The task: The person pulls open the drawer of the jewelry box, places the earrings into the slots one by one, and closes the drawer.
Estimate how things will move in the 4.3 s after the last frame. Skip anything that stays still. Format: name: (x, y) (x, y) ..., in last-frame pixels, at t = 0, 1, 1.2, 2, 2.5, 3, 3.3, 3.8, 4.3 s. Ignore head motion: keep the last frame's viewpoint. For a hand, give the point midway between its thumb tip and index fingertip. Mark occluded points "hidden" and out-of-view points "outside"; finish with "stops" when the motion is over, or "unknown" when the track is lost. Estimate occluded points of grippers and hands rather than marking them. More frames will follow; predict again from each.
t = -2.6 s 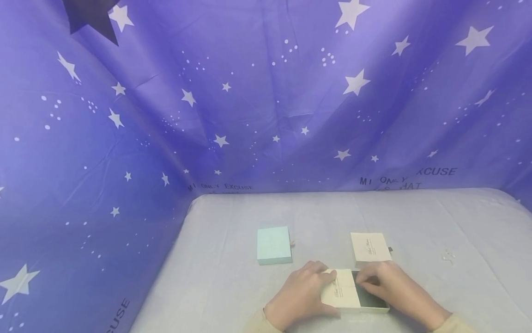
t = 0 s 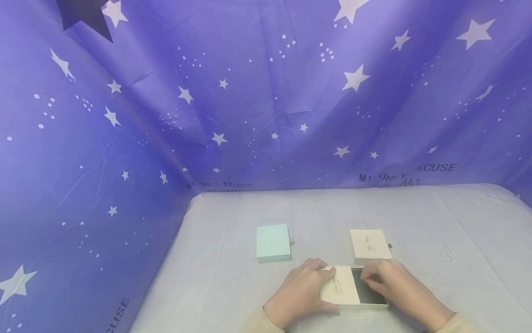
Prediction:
right hand: (371, 285) (367, 284) (371, 277) (390, 278) (390, 283) (384, 285) (377, 285) (364, 284) (362, 280)

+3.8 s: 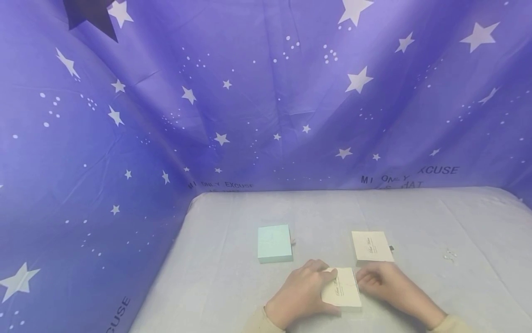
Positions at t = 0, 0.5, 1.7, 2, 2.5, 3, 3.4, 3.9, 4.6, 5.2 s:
cream drawer jewelry box: (341, 289) (341, 289) (341, 289) (340, 285) (333, 264) (328, 251) (326, 250) (326, 250) (319, 249) (326, 248)
left hand: (346, 294) (346, 293) (346, 294) (345, 290) (337, 267) (332, 253) (332, 253) (332, 251) (304, 243) (286, 245)
right hand: (366, 286) (364, 281) (351, 290) (350, 286) (344, 263) (339, 251) (339, 251) (334, 248) (314, 240) (292, 244)

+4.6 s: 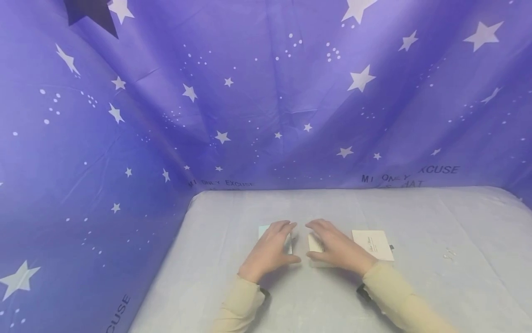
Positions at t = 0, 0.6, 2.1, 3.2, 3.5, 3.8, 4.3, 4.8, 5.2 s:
mint green drawer jewelry box: (274, 241) (278, 242) (278, 242) (296, 264) (307, 273) (316, 281) (321, 288) (324, 290) (326, 291)
left hand: (305, 242) (286, 244) (283, 245) (302, 267) (313, 276) (321, 285) (327, 292) stops
right hand: (315, 239) (293, 243) (292, 247) (316, 270) (326, 280) (334, 289) (342, 297) (346, 299) (347, 298)

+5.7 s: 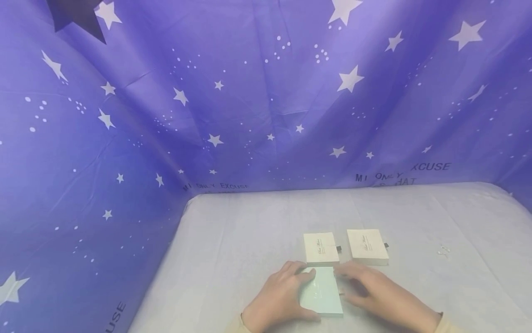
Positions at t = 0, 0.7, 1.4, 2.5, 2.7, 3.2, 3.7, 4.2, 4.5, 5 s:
mint green drawer jewelry box: (320, 292) (320, 292) (323, 292) (331, 293) stops
right hand: (345, 285) (346, 290) (355, 293) (376, 295) (377, 294) (388, 281) (406, 266) (425, 252) (433, 247) (443, 253)

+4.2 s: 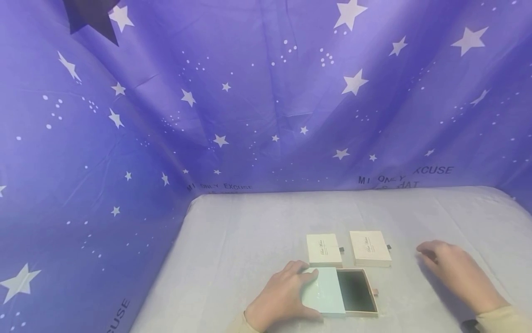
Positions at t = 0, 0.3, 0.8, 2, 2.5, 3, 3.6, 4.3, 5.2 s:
small silver earring: hidden hidden hidden (438, 254) (437, 249) (436, 253) (421, 255) (401, 266) (375, 276)
right hand: (428, 254) (436, 249) (446, 256) (449, 254) (448, 250) (444, 256) (429, 257) (408, 269) (382, 282)

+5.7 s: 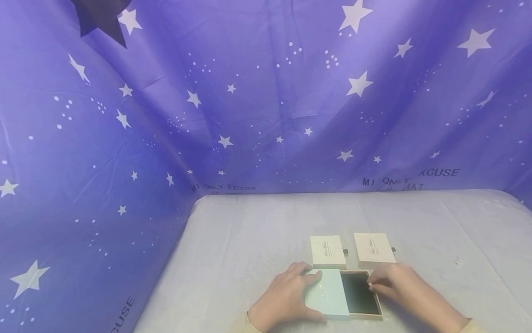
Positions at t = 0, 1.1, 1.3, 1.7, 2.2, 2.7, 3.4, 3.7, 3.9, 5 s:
small silver earring: (371, 285) (362, 292) (359, 293) (357, 293) (355, 289) (355, 287) (355, 285) (354, 286) (356, 283) (354, 288)
right hand: (378, 291) (369, 299) (367, 300) (364, 300) (364, 298) (362, 293) (364, 291) (361, 293) (361, 287) (360, 294)

